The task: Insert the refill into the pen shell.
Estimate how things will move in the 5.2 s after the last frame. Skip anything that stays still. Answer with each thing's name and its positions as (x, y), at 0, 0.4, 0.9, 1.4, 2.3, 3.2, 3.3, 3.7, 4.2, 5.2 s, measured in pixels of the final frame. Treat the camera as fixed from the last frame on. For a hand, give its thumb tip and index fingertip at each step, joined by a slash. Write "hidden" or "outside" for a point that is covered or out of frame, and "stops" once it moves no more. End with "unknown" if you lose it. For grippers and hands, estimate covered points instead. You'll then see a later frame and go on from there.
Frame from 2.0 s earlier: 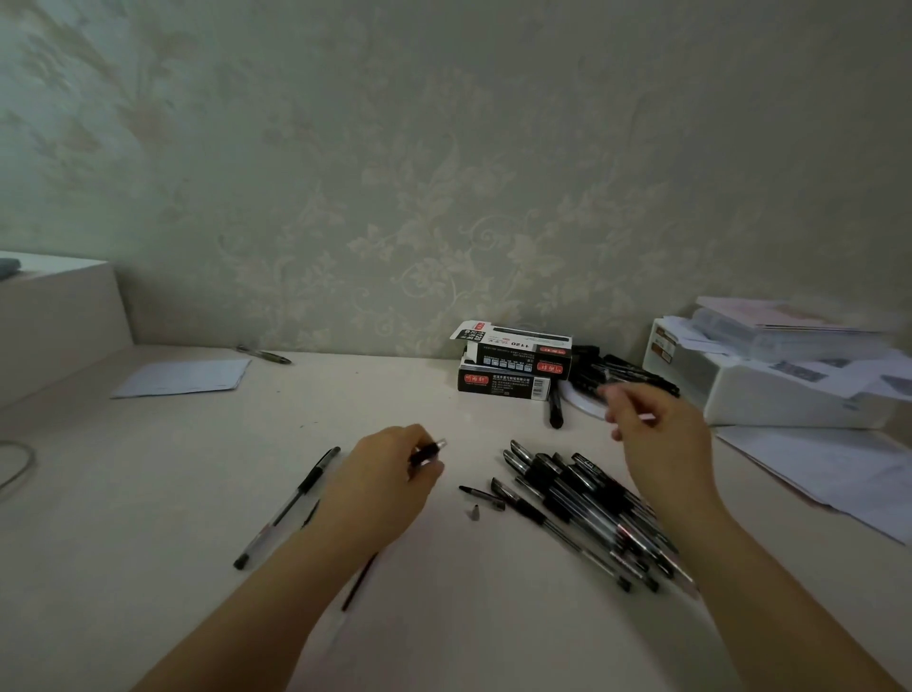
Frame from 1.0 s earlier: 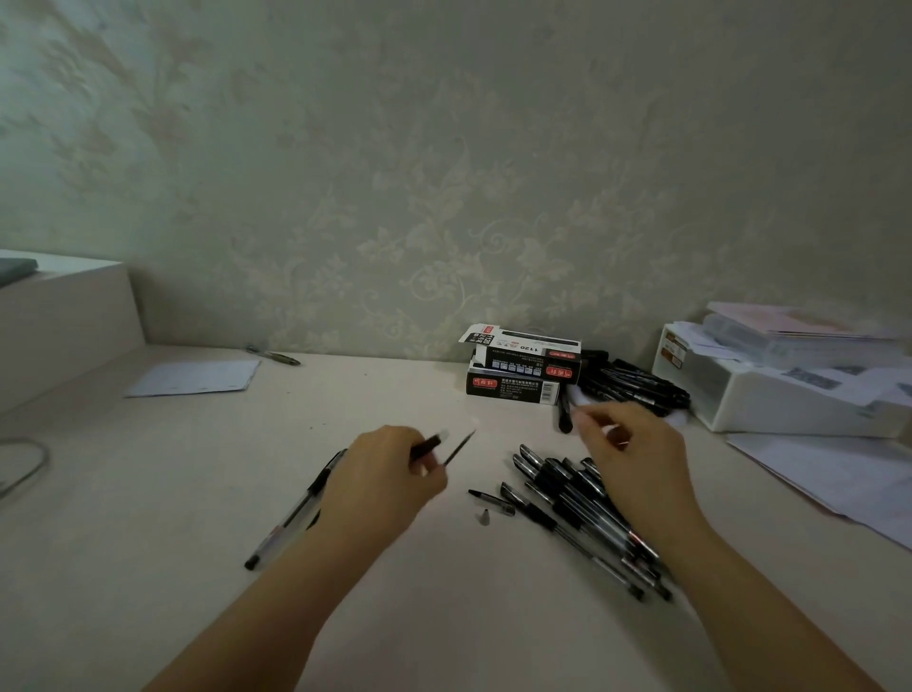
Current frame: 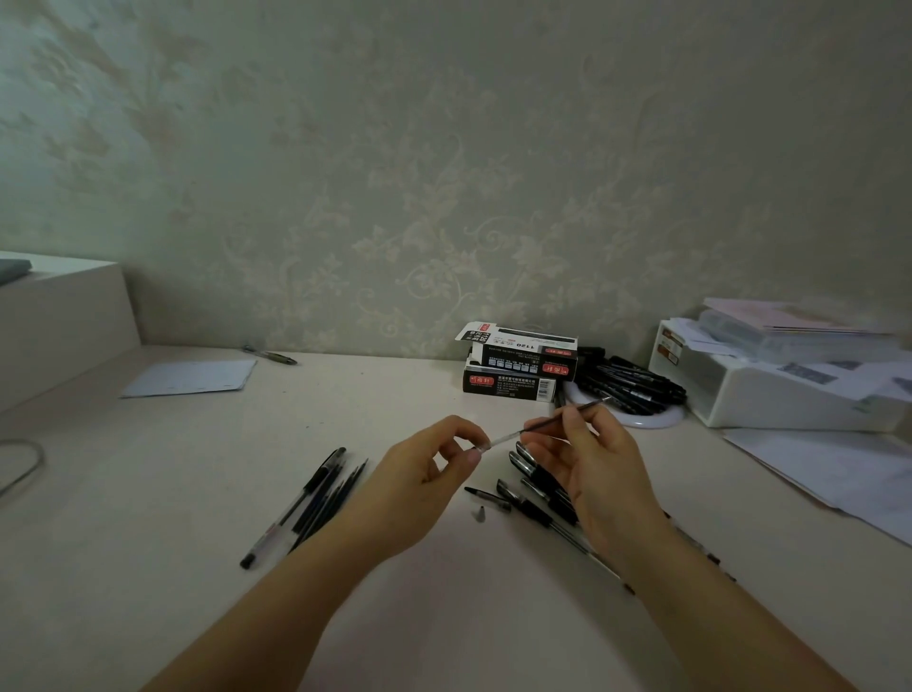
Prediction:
clear pen shell with black grip: (445, 464) (447, 463) (447, 468) (447, 480) (451, 476) (437, 462) (434, 464) (438, 470) (447, 475) (323, 423)
black pen cap: (487, 497) (487, 497) (487, 497) (487, 497) (487, 497) (487, 497) (485, 493) (509, 460) (496, 476) (345, 407)
small metal pen tip: (479, 514) (479, 514) (497, 480) (491, 466) (491, 469) (484, 450) (478, 452) (479, 464) hidden hidden
thin black ink refill: (543, 424) (499, 436) (487, 449) hidden hidden hidden hidden hidden hidden hidden
left hand: (475, 448)/(490, 448) (480, 449)/(495, 447) (474, 452)/(490, 449) (484, 471)/(485, 462) (488, 474)/(491, 470) (468, 459)/(477, 450) (465, 458)/(472, 453) (466, 467)/(479, 463) (477, 475)/(475, 475) (329, 415)/(324, 421)
right hand: (567, 406)/(544, 411) (491, 448)/(481, 450) (496, 469)/(489, 473) (498, 466)/(490, 458) (493, 460)/(496, 469) (492, 471)/(490, 468) (479, 494)/(476, 479) (510, 460)/(504, 463) (495, 475)/(484, 472) (515, 469)/(511, 466)

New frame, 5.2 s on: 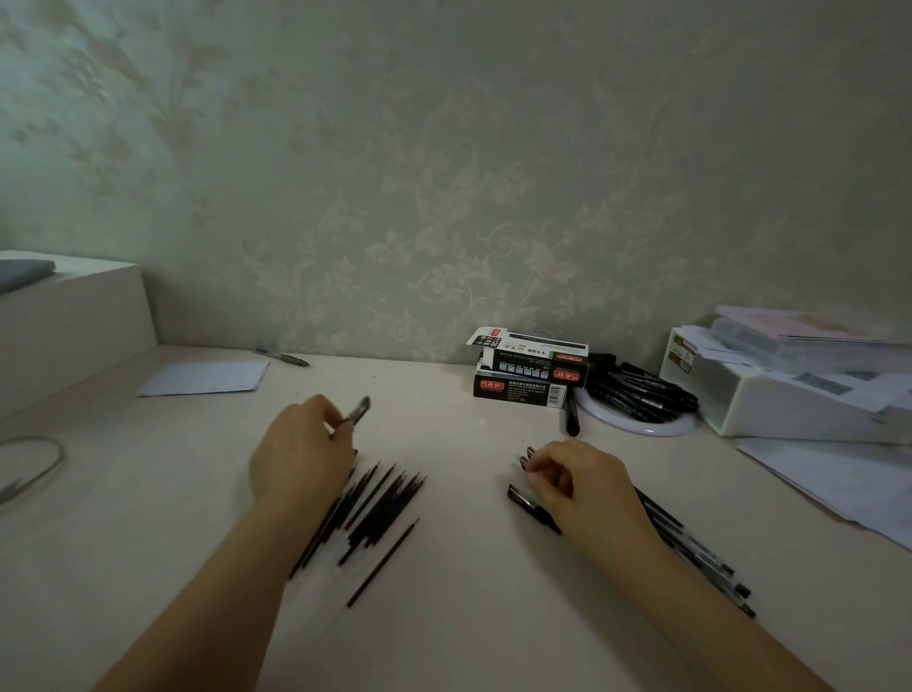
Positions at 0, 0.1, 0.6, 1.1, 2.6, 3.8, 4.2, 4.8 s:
clear pen shell with black grip: (339, 425) (327, 442) (321, 458) (298, 498) stops
clear pen shell with black grip: (544, 519) (544, 519) (553, 518) (485, 508) (453, 474) (469, 472) stops
black pen cap: (359, 410) (341, 428) (331, 448) hidden hidden hidden hidden hidden
black pen cap: hidden hidden hidden (530, 445) (502, 504) (503, 531) stops
small metal pen tip: hidden hidden hidden hidden (486, 461) (502, 469) (509, 469) (535, 453)
left hand: (343, 417)/(338, 423) (326, 432)/(321, 437) (321, 450)/(309, 456) (522, 464)/(512, 478) (468, 468)/(462, 468) (494, 468)/(503, 470) (497, 469)/(506, 470) (472, 461)/(506, 449)
right hand: (527, 475)/(523, 472) (525, 480)/(530, 484) (518, 501)/(528, 503) (519, 451)/(508, 470) (500, 507)/(503, 504) (503, 461)/(504, 457) (507, 456)/(508, 461) (537, 449)/(537, 442)

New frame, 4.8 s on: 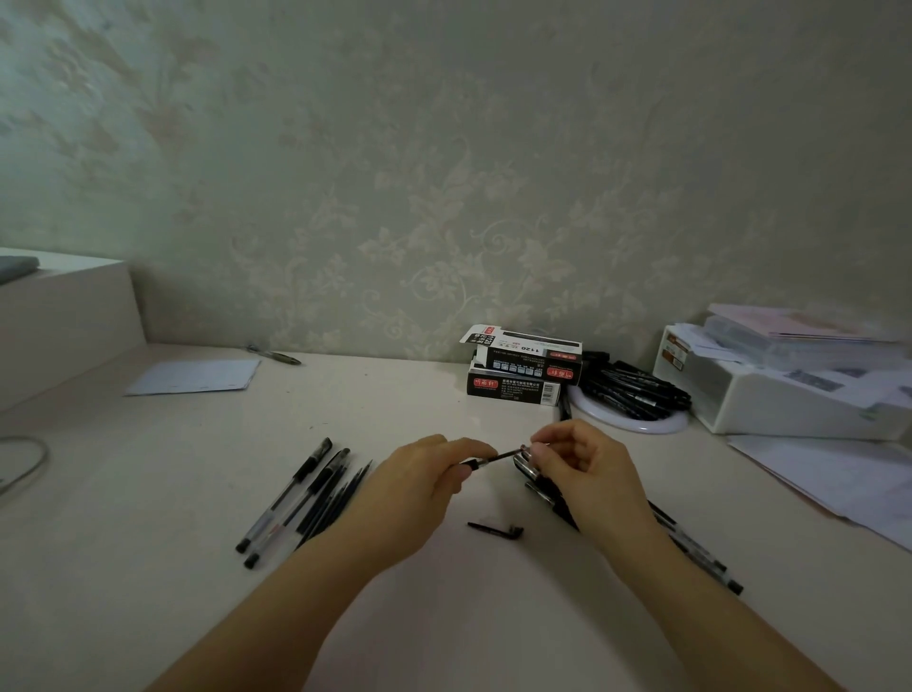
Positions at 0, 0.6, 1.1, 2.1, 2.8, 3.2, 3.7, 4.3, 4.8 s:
clear pen shell with black grip: (459, 468) (454, 465) (469, 462) (389, 469) (411, 461) (431, 455) (454, 467) stops
small metal pen tip: (529, 451) (498, 498) stops
thin black ink refill: (499, 457) (491, 452) (519, 444) (629, 475) hidden hidden hidden hidden hidden
thin black ink refill: hidden hidden hidden (373, 564) (414, 529) (510, 460) (565, 427) (521, 441) (498, 451)
left hand: (464, 459)/(499, 446) (454, 455)/(485, 441) (481, 455)/(513, 433) (401, 473)/(378, 485) (434, 473)/(397, 486) (470, 432)/(478, 439) (488, 453)/(508, 459) (493, 460)/(509, 464) (485, 455)/(504, 459)
right hand: (530, 446)/(530, 440) (502, 487)/(478, 479) (516, 445)/(500, 450) (624, 467)/(624, 484) (492, 460)/(488, 468) (500, 452)/(491, 466) (561, 416)/(542, 425) (495, 454)/(489, 453) (502, 489)/(485, 475)

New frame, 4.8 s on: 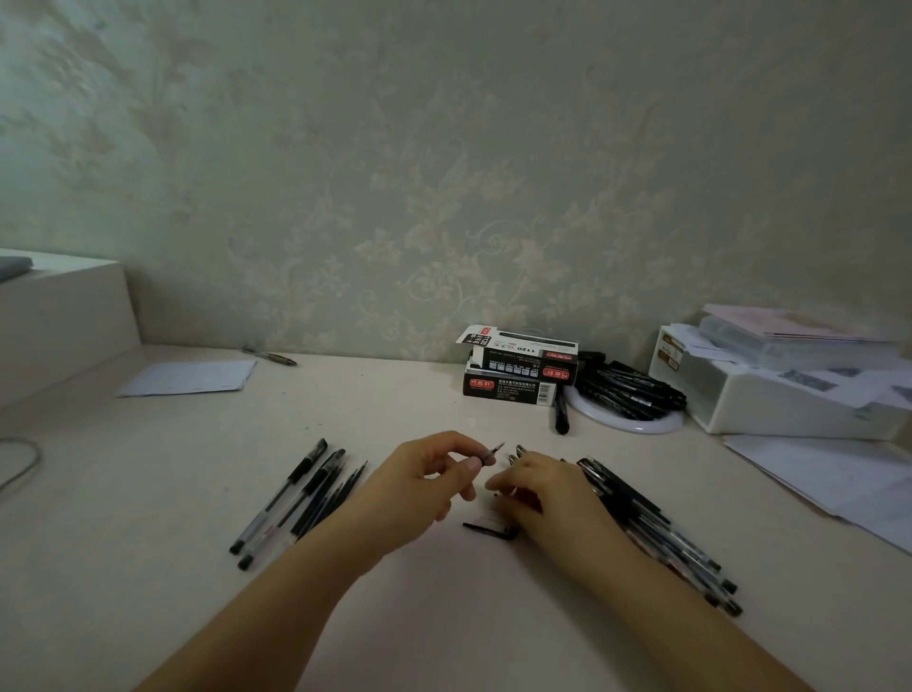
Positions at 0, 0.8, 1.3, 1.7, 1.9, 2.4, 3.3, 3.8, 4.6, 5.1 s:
clear pen shell with black grip: (447, 471) (449, 482) (454, 484) (452, 482) (452, 486) (452, 484) (427, 473) (441, 483) (444, 477) (306, 423)
black pen cap: (490, 529) (490, 529) (490, 529) (490, 529) (490, 529) (490, 529) (497, 492) (498, 478) (499, 476) (325, 409)
small metal pen tip: (496, 497) (490, 469) (499, 474) (495, 474) (501, 475) (496, 476) (477, 462) hidden hidden hidden
left hand: (479, 455)/(498, 459) (481, 470)/(493, 470) (491, 476)/(503, 473) (490, 476)/(500, 473) (491, 478)/(501, 475) (491, 477)/(498, 476) (464, 462)/(470, 467) (480, 475)/(487, 478) (482, 468)/(489, 475) (302, 414)/(300, 422)
right hand: (497, 490)/(480, 475) (496, 469)/(487, 463) (497, 456)/(504, 491) (492, 462)/(497, 484) (500, 451)/(498, 489) (495, 464)/(495, 483) (497, 488)/(498, 484) (491, 483)/(486, 473) (489, 479)/(485, 467) (503, 461)/(504, 436)

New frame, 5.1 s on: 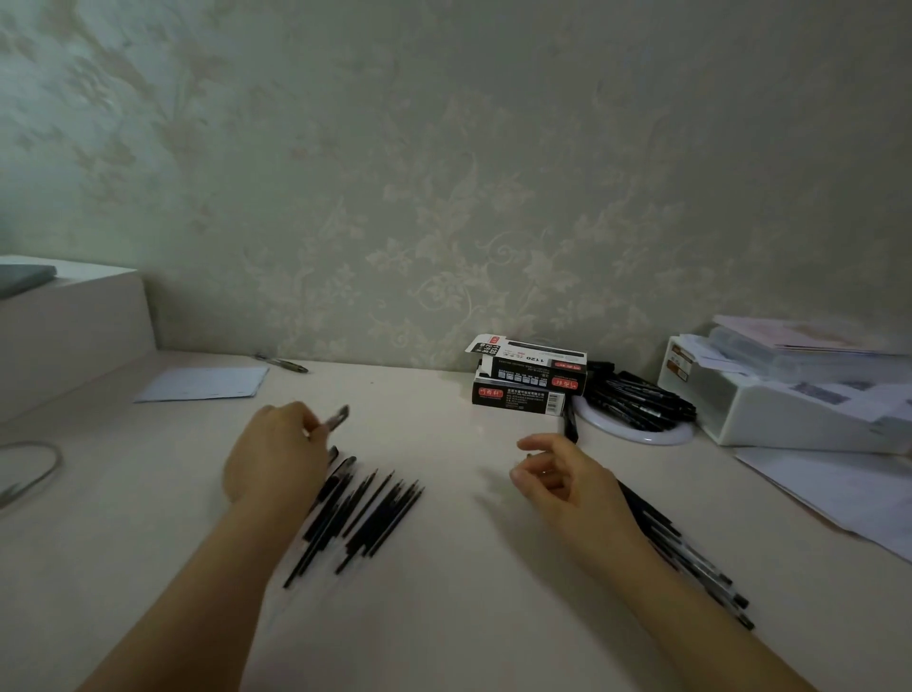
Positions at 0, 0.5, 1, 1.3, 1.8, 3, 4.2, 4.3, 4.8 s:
clear pen shell with black grip: (321, 431) (310, 461) (276, 501) stops
clear pen shell with black grip: hidden hidden (572, 497) (569, 495) (538, 474) (458, 461) (465, 485) stops
black pen cap: (338, 417) (320, 454) hidden hidden hidden hidden hidden hidden hidden
black pen cap: hidden hidden hidden hidden (540, 409) (509, 475) (511, 498) stops
small metal pen tip: hidden hidden hidden hidden hidden (476, 446) (506, 482) stops
left hand: (316, 421)/(313, 429) (303, 452)/(292, 458) (460, 479)/(464, 488) (467, 485)/(472, 494) (500, 468)/(501, 501) (483, 450)/(463, 471) (492, 476)/(500, 498) stops
right hand: (514, 471)/(514, 446) (567, 466)/(571, 468) (541, 490)/(562, 483) (554, 481)/(563, 486) (536, 436)/(530, 441) (514, 477)/(517, 477) (506, 482)/(504, 473) (499, 487)/(500, 462) (506, 469)/(509, 469)

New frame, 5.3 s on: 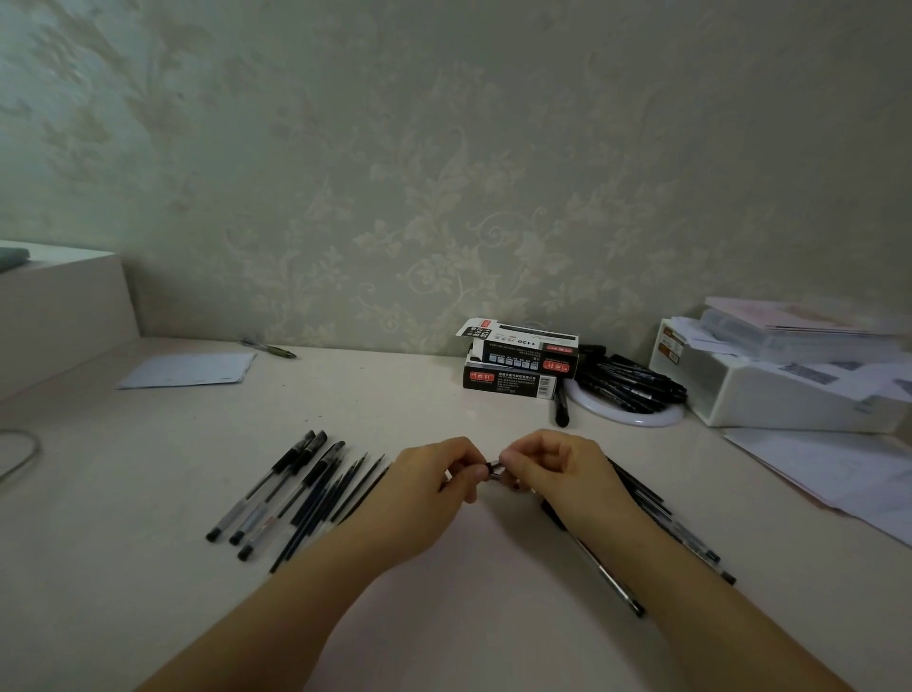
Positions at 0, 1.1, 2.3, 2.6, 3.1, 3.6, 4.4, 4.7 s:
clear pen shell with black grip: (456, 472) (465, 467) (378, 456) (390, 462) (389, 465) (450, 444) (422, 473) (427, 459)
small metal pen tip: (499, 467) (499, 505) stops
thin black ink refill: hidden (505, 442) (627, 482) (662, 493) stops
thin black ink refill: hidden hidden hidden hidden (404, 487) (475, 451) (530, 437) (531, 432)
left hand: (482, 463)/(490, 476) (485, 458)/(492, 453) (397, 465)/(370, 465) (394, 464)/(377, 467) (383, 453)/(373, 467) (478, 437)/(473, 453) (459, 516)/(429, 465) (456, 467)/(441, 458)
right hand: (502, 454)/(499, 459) (522, 431)/(508, 429) (564, 430)/(557, 423) (531, 446)/(522, 443) (527, 451)/(516, 445) (467, 469)/(464, 475) (536, 430)/(529, 439) (539, 423)/(528, 432)

